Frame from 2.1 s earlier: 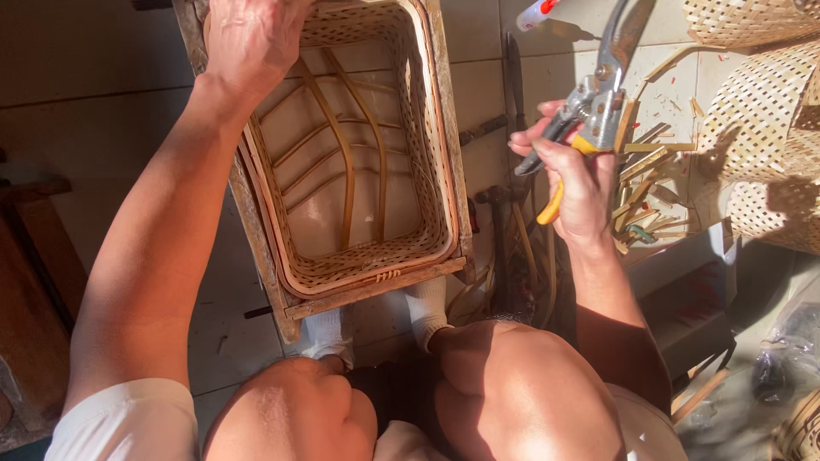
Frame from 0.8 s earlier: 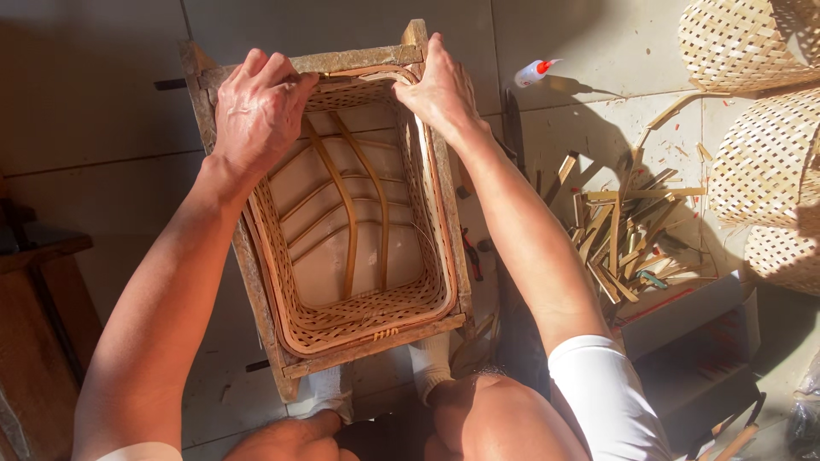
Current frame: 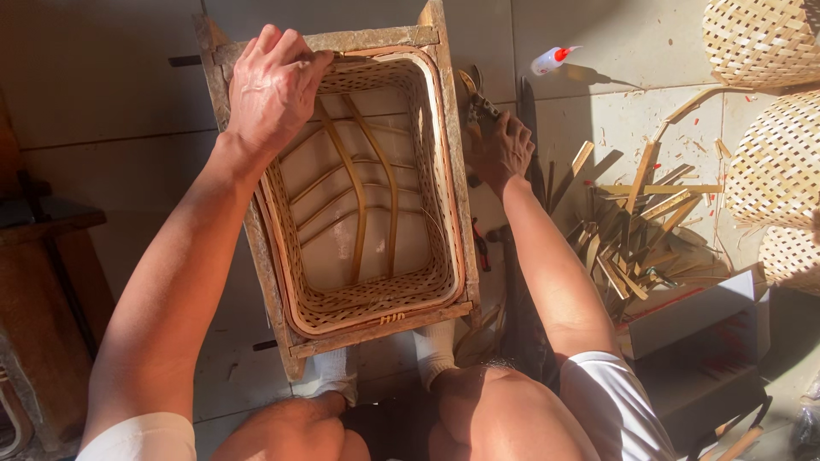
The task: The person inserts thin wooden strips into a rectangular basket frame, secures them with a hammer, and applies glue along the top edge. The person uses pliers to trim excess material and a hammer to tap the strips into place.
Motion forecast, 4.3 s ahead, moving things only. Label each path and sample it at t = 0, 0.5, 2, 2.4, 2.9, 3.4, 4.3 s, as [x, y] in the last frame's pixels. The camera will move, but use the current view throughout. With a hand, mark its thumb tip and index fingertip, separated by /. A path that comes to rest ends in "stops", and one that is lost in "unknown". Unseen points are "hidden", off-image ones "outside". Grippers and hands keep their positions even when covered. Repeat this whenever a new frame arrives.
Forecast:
wooden frame holding a woven basket: [356, 187] [353, 189] [343, 182] [343, 184] [346, 187] [338, 189] [341, 182]
pruning shears with yellow and black handles: [480, 110] [552, 107] [351, 124] [425, 111] [483, 96] [480, 86] [480, 86]
thin bamboo rim strip: [341, 54] [336, 57] [331, 51] [330, 52] [326, 51] [318, 74] [346, 67]
left hand: [313, 72]/[325, 62] [306, 76]/[320, 61] [300, 80]/[319, 54] [309, 69]/[320, 51] [327, 77]/[329, 63] [324, 85]/[312, 58] [328, 89]/[329, 76]
right hand: [462, 150]/[506, 115] [530, 125]/[520, 113] [340, 144]/[347, 145] [394, 118]/[399, 126] [463, 109]/[498, 89] [333, 65]/[326, 62] [351, 70]/[346, 69]

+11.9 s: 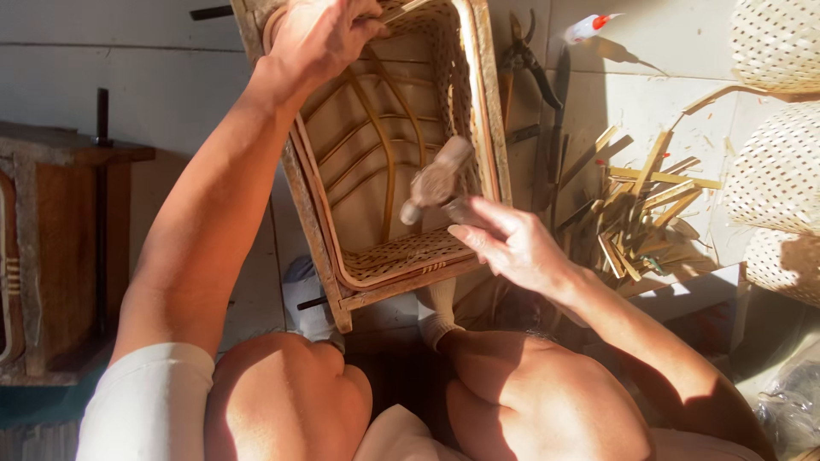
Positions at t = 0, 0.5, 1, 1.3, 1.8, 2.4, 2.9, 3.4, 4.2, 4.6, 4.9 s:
wooden frame holding a woven basket: hidden [386, 137] [392, 119] [389, 123] [388, 132] [383, 151] [375, 142] [378, 144] [385, 136] [386, 133] [390, 131]
hammer with wooden handle: [471, 215] [532, 53] [588, 209] [574, 253] [568, 237] [562, 253] hidden hidden [555, 240] stops
thin bamboo rim strip: hidden [407, 8] [400, 2] [400, 3] [400, 5] [390, 26] [381, 9] [393, 11] [383, 15] stops
right hand: [462, 230]/[460, 212] outside/[511, 9] [575, 202]/[570, 192] [568, 252]/[569, 236] [563, 239]/[555, 239] [552, 250]/[565, 241] [380, 156]/[375, 154] [253, 43]/[289, 21] [283, 144]/[283, 138] [288, 147]/[284, 134] [292, 148]/[292, 137]

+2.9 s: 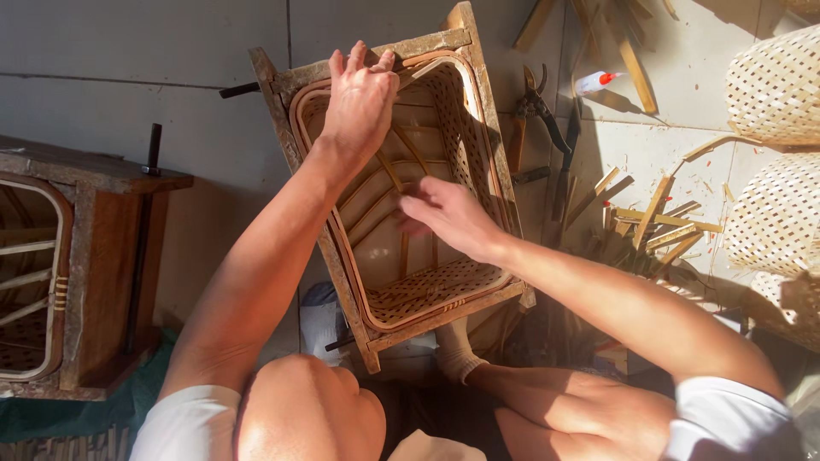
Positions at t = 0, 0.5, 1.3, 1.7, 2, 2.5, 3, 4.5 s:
wooden frame holding a woven basket: [402, 190] [405, 191] [414, 185] [416, 183] [420, 181] [416, 185] [411, 190] [401, 176]
left hand: [383, 90]/[383, 95] [390, 103]/[385, 98] [393, 101]/[388, 97] [396, 98]/[393, 93] [395, 96]/[392, 91] [395, 93]/[390, 92] [392, 94]/[393, 59] [386, 76]/[392, 59]
right hand: [412, 205]/[406, 201] [297, 104]/[328, 84] [323, 192]/[321, 186] [326, 195]/[322, 183] [330, 196]/[330, 186] [327, 194]/[324, 184] [504, 153]/[469, 139] [570, 36]/[562, 35]

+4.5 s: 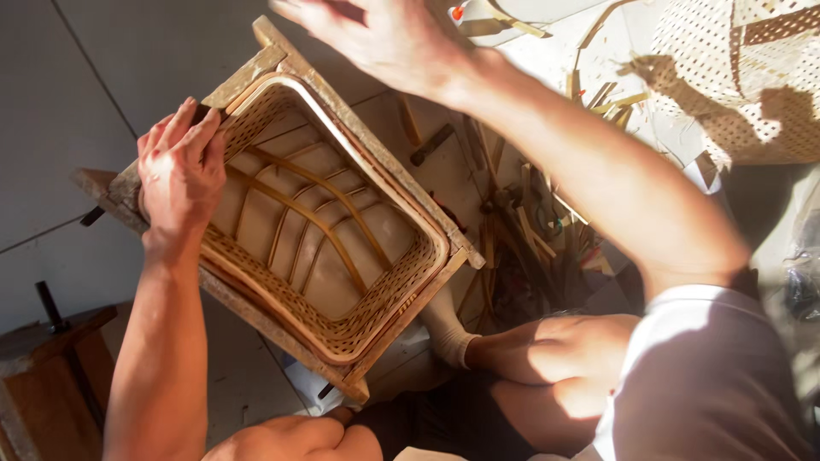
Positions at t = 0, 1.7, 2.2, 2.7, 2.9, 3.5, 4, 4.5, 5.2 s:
wooden frame holding a woven basket: [295, 215] [295, 219] [296, 225] [298, 232] [298, 235] [301, 231] [315, 221] [314, 196] [320, 224]
hammer with wooden handle: [522, 222] [522, 222] [522, 222] [522, 222] [522, 222] [522, 222] [522, 222] [549, 216] [598, 205]
long bowed bamboo strip: hidden hidden [390, 195] [385, 192] [367, 187] [372, 188] [299, 169] stops
left hand: [218, 136]/[214, 117] [219, 148]/[218, 135] unknown

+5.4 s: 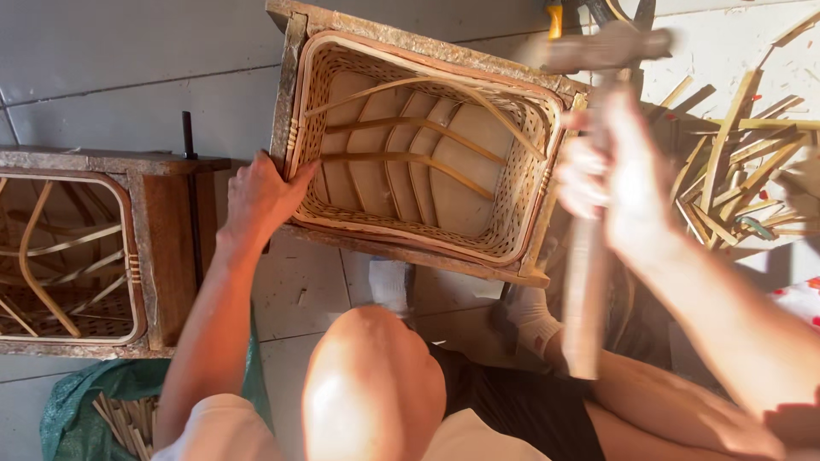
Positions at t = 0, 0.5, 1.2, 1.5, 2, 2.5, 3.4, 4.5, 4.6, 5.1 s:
wooden frame holding a woven basket: [423, 147] [426, 138] [428, 136] [432, 136] [423, 149] [427, 156] [424, 156] [393, 136] [395, 142] [392, 147]
hammer with wooden handle: [597, 166] [355, 205] [324, 242] [324, 237] [306, 198] [322, 127] [371, 51] [582, 61] [580, 66] [607, 88]
left hand: [315, 164]/[274, 177] [309, 148]/[277, 168] [316, 119]/[290, 125] [309, 122]/[286, 130] [294, 193]/[275, 197] [316, 138]/[287, 145] [314, 148]/[288, 162] [489, 56]/[443, 21] [489, 59]/[443, 21] [473, 62]/[437, 24]
right hand: [623, 105]/[564, 135] [366, 140]/[336, 169] [307, 253]/[315, 230] [304, 244]/[313, 224] [306, 209]/[309, 187] [313, 122]/[333, 137] [349, 31]/[377, 63] [558, 34]/[545, 43] [557, 33]/[548, 42] [585, 56]/[572, 55]

